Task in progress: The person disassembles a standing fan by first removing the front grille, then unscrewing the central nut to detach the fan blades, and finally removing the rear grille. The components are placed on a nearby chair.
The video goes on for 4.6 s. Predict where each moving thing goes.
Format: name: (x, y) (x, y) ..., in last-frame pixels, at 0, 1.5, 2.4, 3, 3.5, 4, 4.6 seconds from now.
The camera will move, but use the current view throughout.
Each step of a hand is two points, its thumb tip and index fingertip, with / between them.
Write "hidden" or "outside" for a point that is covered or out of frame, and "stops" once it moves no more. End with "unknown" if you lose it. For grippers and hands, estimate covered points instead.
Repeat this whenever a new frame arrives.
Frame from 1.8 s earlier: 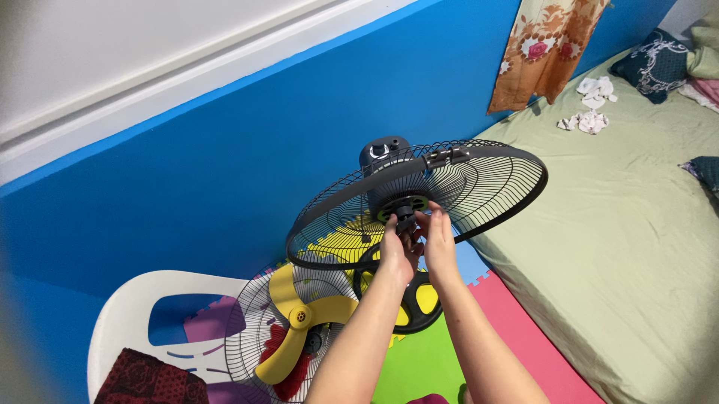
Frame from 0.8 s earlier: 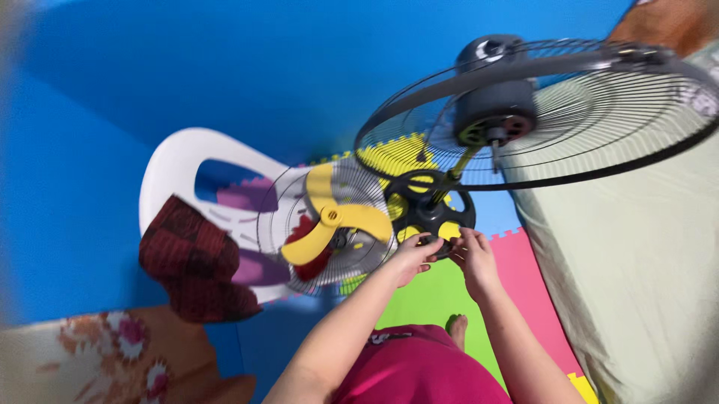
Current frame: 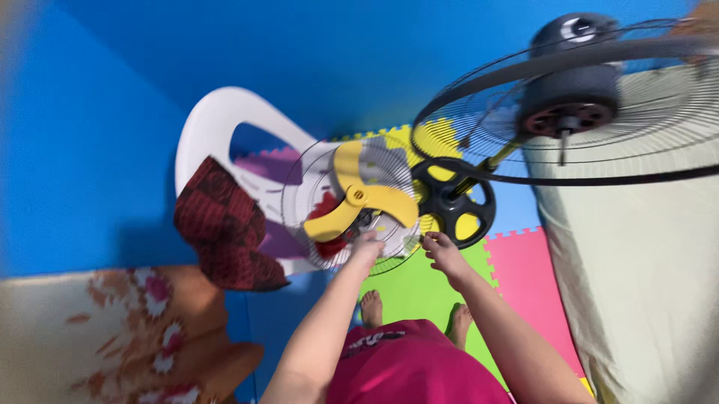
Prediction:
black wire rear fan grille: (573, 112) (603, 141) (569, 183) (413, 169) (392, 187) (384, 176) (382, 161)
dark plastic grille rim ring: (579, 114) (613, 141) (582, 181) (420, 166) (396, 187) (389, 176) (392, 157)
left hand: (386, 243)/(378, 230) (487, 94)/(501, 71) (452, 118)/(464, 94) (342, 259)/(323, 257) (358, 270)/(347, 259) (357, 257)/(339, 241) (338, 235)/(335, 223)
right hand: (427, 239)/(426, 236) outside outside (534, 215)/(529, 212) (468, 235)/(463, 232) (464, 239)/(445, 241) (349, 285)/(347, 274)

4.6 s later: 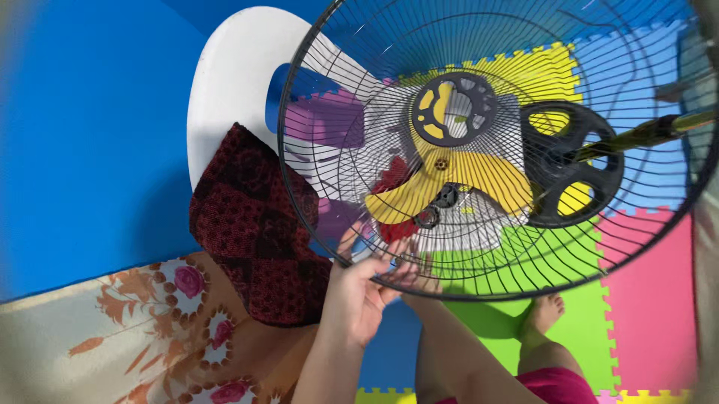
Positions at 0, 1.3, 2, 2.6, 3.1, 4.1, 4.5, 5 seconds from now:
black wire rear fan grille: (472, 123) (468, 143) (378, 106) (375, 44) (507, 32) hidden outside outside
dark plastic grille rim ring: (494, 118) (482, 146) (368, 109) (357, 37) (609, 31) hidden hidden hidden
red cleaning cloth: (393, 202) (390, 251) (667, 317) outside outside hidden outside hidden
left hand: (383, 263)/(377, 230) (392, 294)/(361, 245) (350, 324)/(293, 275) (316, 319)/(280, 268) (404, 314)/(363, 266) unknown
right hand: (387, 282)/(385, 266) (404, 276)/(400, 266) (669, 289)/(647, 255) unknown

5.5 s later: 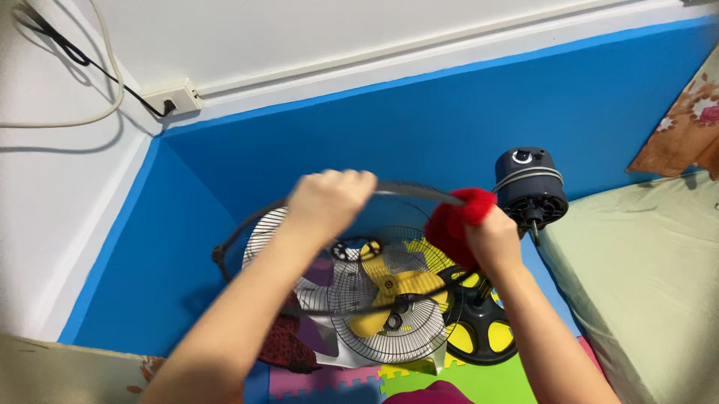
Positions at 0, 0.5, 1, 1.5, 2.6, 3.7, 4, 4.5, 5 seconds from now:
black wire rear fan grille: (357, 249) (397, 148) (376, 87) (316, 116) (361, 271) stops
dark plastic grille rim ring: (354, 249) (408, 132) (342, 95) (314, 140) (396, 252) (386, 281) (377, 257) (389, 272) (353, 256)
red cleaning cloth: (458, 224) (454, 237) (360, 246) (417, 257) (465, 312) (440, 293) (440, 270) (445, 251) (497, 240)
left hand: (357, 188)/(360, 183) (235, 114)/(236, 100) (187, 146)/(183, 139) (148, 177)/(149, 175) (307, 272)/(303, 276) (342, 315)/(331, 322) (344, 242)/(321, 219) (391, 220)/(390, 213) (230, 204)/(234, 207)
right hand: (458, 208)/(458, 198) (485, 207)/(476, 215) (396, 209)/(385, 215) (445, 217)/(435, 222) (482, 273)/(474, 279) (445, 259)/(449, 263) (445, 243)/(449, 245) (417, 230)/(422, 224) (498, 229)/(500, 221)

